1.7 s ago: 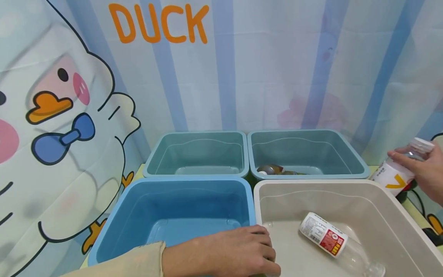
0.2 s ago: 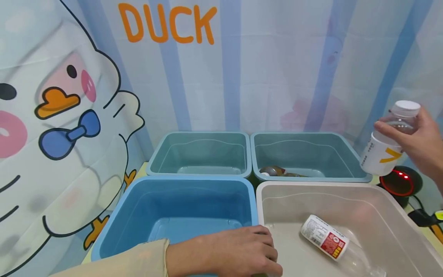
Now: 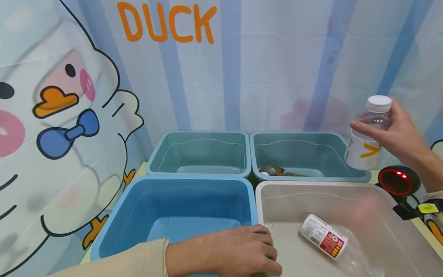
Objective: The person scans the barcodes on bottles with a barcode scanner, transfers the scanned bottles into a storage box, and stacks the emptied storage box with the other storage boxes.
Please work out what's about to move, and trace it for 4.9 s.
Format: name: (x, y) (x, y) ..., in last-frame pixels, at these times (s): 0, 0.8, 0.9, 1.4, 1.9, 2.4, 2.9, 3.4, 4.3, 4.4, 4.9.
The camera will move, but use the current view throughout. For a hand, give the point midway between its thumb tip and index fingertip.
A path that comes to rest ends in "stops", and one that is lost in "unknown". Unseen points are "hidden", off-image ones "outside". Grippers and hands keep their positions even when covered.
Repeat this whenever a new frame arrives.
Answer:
clear bottle with white and yellow label: (368, 135) (292, 134) (284, 135) (242, 145) (219, 151) (210, 154) (207, 165) (229, 163) stops
right hand: (347, 116) (271, 124) (264, 124) (227, 134) (202, 148) (196, 150) (203, 146) (215, 147) (255, 168) (259, 172) (287, 202)

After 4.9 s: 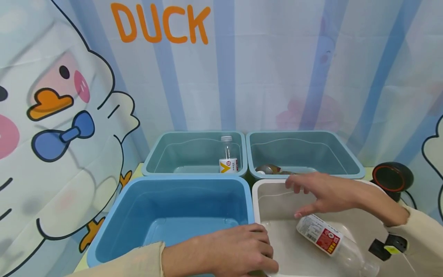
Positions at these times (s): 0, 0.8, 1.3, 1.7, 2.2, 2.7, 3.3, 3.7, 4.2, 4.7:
clear bottle with white and yellow label: (335, 244) (335, 244) (331, 240) (322, 237) (319, 236) (317, 231) (318, 227) (318, 226) (314, 228) (310, 231)
right hand: (283, 197) (324, 227) (325, 230) (316, 232) (314, 229) (312, 221) (314, 214) (306, 208) (294, 208) (284, 211)

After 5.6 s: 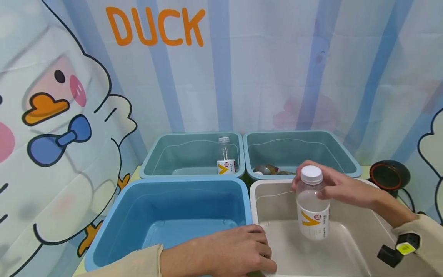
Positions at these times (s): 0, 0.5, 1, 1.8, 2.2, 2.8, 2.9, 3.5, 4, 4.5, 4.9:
clear bottle with white and yellow label: (312, 204) (323, 197) (344, 177) (386, 150) (399, 149) (401, 149) (401, 150) (394, 163) (390, 168) (389, 169) (393, 165)
right hand: (299, 183) (305, 175) (326, 159) (370, 125) (379, 125) (383, 126) (382, 127) (376, 142) (370, 149) (367, 150) (372, 145)

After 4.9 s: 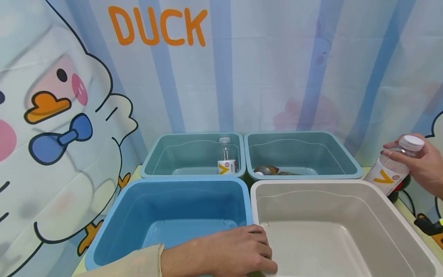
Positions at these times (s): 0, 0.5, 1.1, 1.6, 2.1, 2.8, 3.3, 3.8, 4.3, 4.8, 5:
clear bottle with white and yellow label: (393, 166) (396, 152) (380, 133) (337, 124) (290, 127) (235, 138) (208, 154) (204, 166) hidden hidden hidden
right hand: (372, 146) (379, 131) (364, 114) (324, 108) (274, 112) (217, 127) (191, 154) (190, 155) (209, 150) (236, 146) (250, 148)

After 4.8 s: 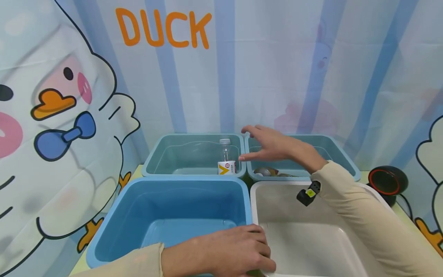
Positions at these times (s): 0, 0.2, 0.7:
right hand: (238, 146) (251, 148) (289, 155)

